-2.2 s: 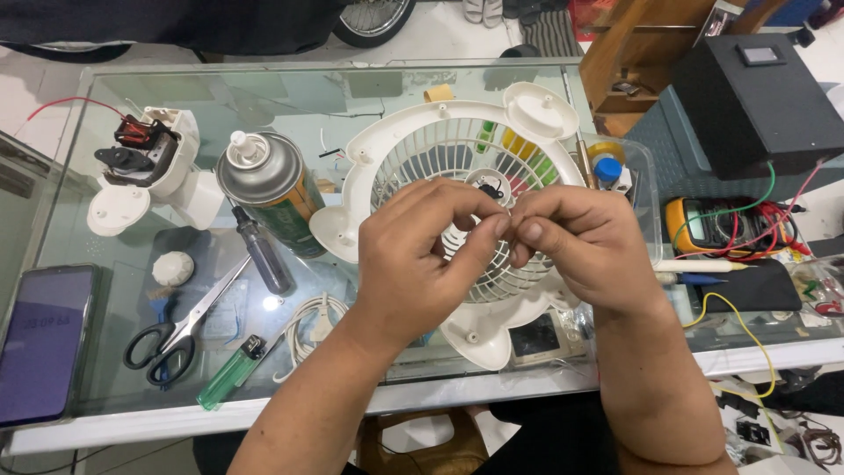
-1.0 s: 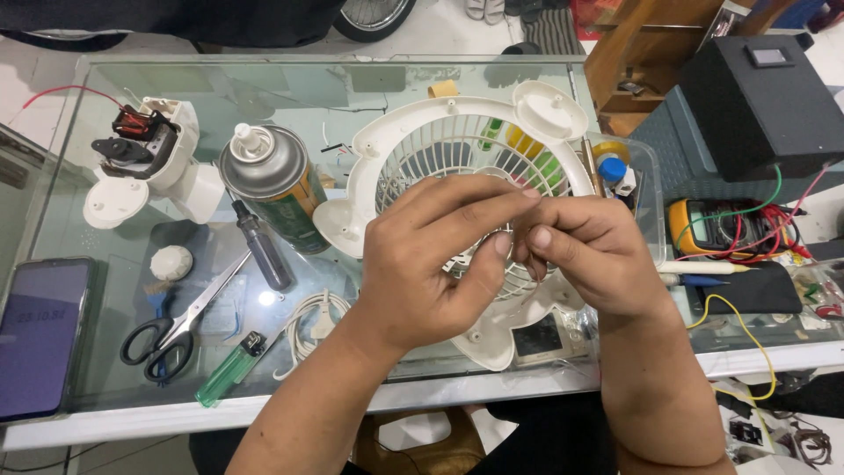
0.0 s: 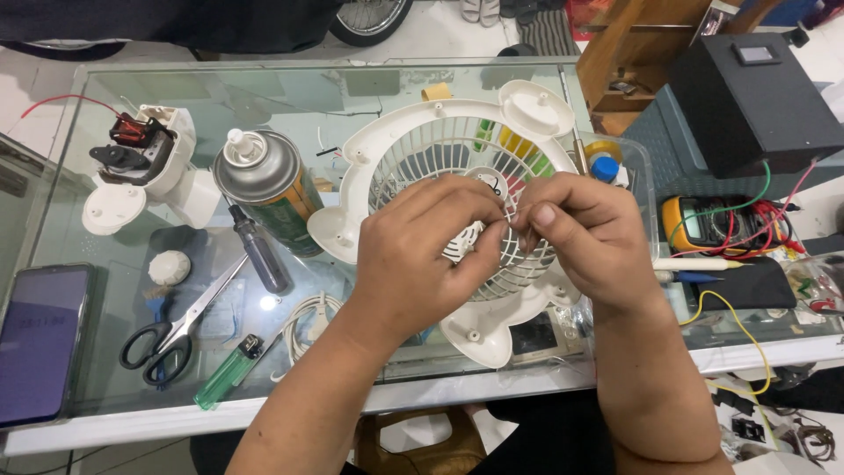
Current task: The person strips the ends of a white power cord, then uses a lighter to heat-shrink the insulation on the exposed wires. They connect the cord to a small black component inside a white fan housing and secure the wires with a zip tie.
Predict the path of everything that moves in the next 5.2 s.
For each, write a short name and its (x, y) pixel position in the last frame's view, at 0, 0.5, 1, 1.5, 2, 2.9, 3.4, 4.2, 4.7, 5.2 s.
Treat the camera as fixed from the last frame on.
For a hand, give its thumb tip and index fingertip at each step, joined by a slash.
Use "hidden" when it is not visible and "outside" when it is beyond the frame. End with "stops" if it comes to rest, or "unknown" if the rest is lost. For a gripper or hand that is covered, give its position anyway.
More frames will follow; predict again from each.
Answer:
thin electrical wire: (510, 218) (533, 230) (528, 244) (516, 235) (509, 226) (507, 227) (507, 232) (509, 233) (503, 228) (505, 228)
left hand: (498, 218)/(496, 223) (509, 216)/(535, 228) (518, 231)/(516, 254) (511, 233)/(505, 236) (506, 218)/(498, 221) (503, 220)/(496, 228) (506, 223)/(492, 229) (502, 222)/(497, 232) stops
right hand: (535, 209)/(521, 227) (538, 235)/(541, 271) (531, 249)/(537, 284) (525, 247)/(523, 273) (500, 230)/(508, 225) (494, 226)/(512, 231) (505, 245)/(503, 246) (498, 226)/(523, 241) (500, 240)/(501, 241) (492, 221)/(521, 232)

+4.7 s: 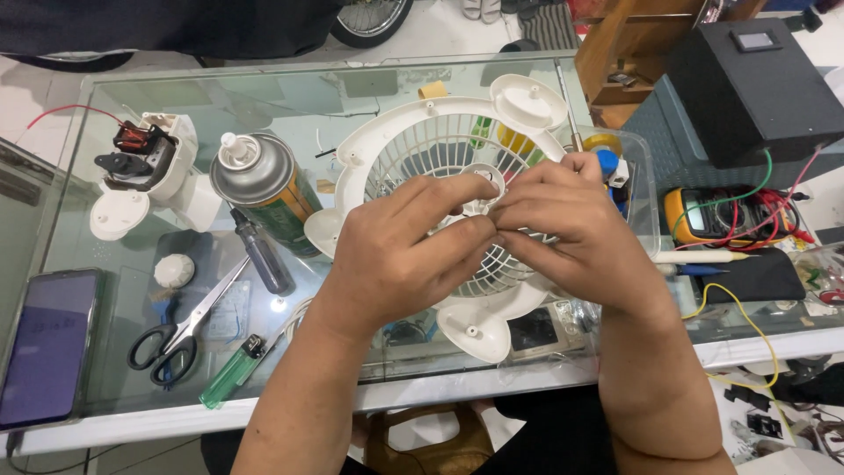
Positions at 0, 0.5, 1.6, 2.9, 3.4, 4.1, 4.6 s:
left hand: (491, 217)/(481, 225) (488, 213)/(481, 226) (484, 209)/(479, 222) stops
right hand: (493, 237)/(494, 238) (485, 218)/(514, 228) (486, 222)/(509, 223) (488, 222)/(506, 202) (487, 222)/(506, 222) (487, 226)/(495, 221) (482, 223)/(497, 212)

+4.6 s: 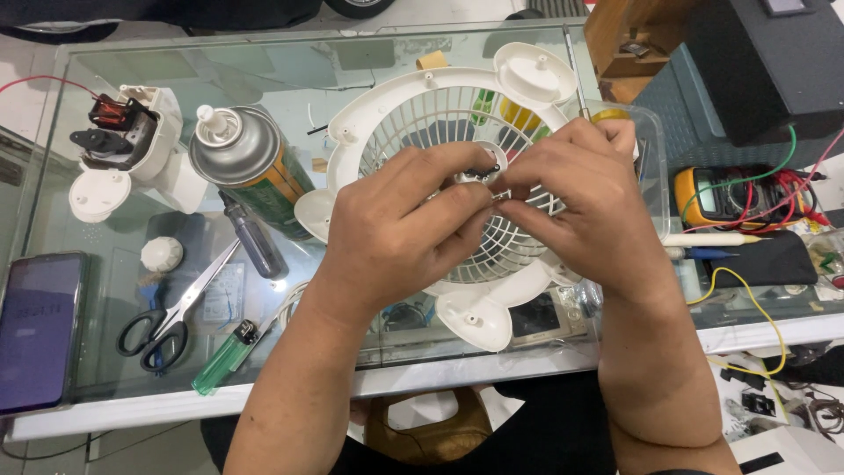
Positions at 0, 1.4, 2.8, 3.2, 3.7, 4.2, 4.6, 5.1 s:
thin electrical wire: (497, 199) (508, 211) (509, 208) (521, 228) (523, 231) (501, 212) hidden hidden
left hand: (486, 185)/(478, 198) (502, 218)/(493, 219) (493, 209)/(503, 199) (513, 232)/(519, 216) (515, 228)/(521, 220) (488, 207)/(488, 211) (517, 206)/(542, 184) (500, 207)/(505, 214)
right hand: (482, 204)/(499, 193) (516, 194)/(555, 178) (522, 213)/(520, 222) (525, 232)/(520, 242) (522, 237)/(524, 247) (530, 215)/(519, 221) (534, 202)/(527, 189) (529, 210)/(524, 203)

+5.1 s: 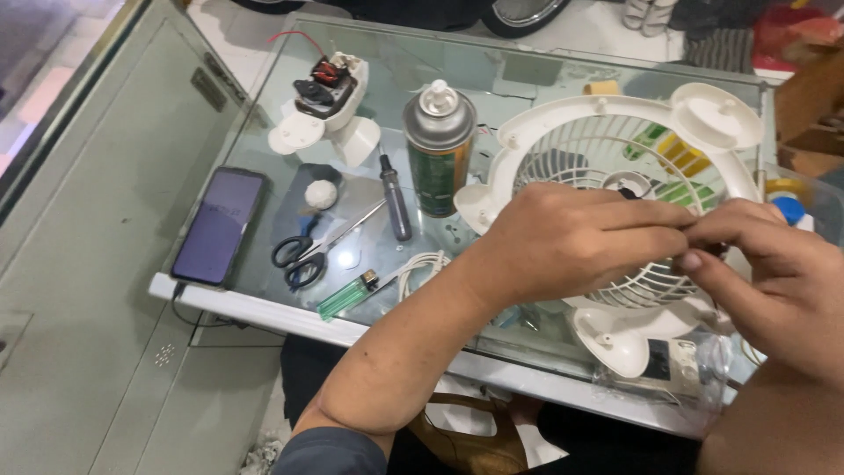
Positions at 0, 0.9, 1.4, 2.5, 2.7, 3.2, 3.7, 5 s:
thin electrical wire: hidden (677, 234) (679, 238) (692, 225) (702, 219) (698, 199) (650, 189) (647, 194)
left hand: (672, 240)/(677, 247) (673, 219)/(672, 232) (670, 213)/(664, 232) (691, 212)/(680, 219) (686, 207)/(689, 208) (702, 160)/(709, 165) (609, 181)/(605, 186) (612, 191)/(600, 183)
right hand: (682, 255)/(678, 247) (669, 231)/(663, 237) (667, 225)/(693, 249) (671, 212)/(719, 236) (693, 210)/(732, 206) (688, 193)/(745, 208) (686, 201)/(705, 211) (677, 207)/(698, 222)

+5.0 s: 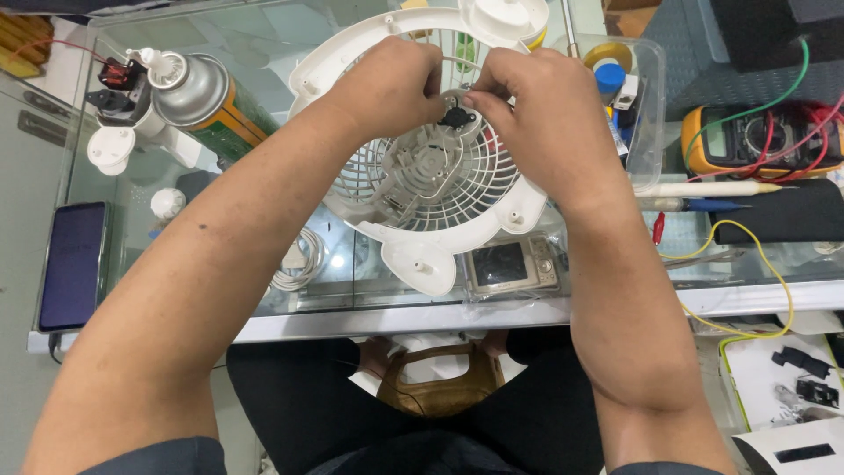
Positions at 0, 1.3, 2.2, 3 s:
thin electrical wire: (456, 95) (453, 99) (424, 112) (418, 93)
left hand: (441, 103)/(425, 98) (429, 108)/(422, 101) (364, 155)/(384, 109) (413, 113)/(408, 128)
right hand: (469, 98)/(491, 107) (470, 100)/(486, 109) (435, 112)/(430, 104) (426, 95)/(423, 90)

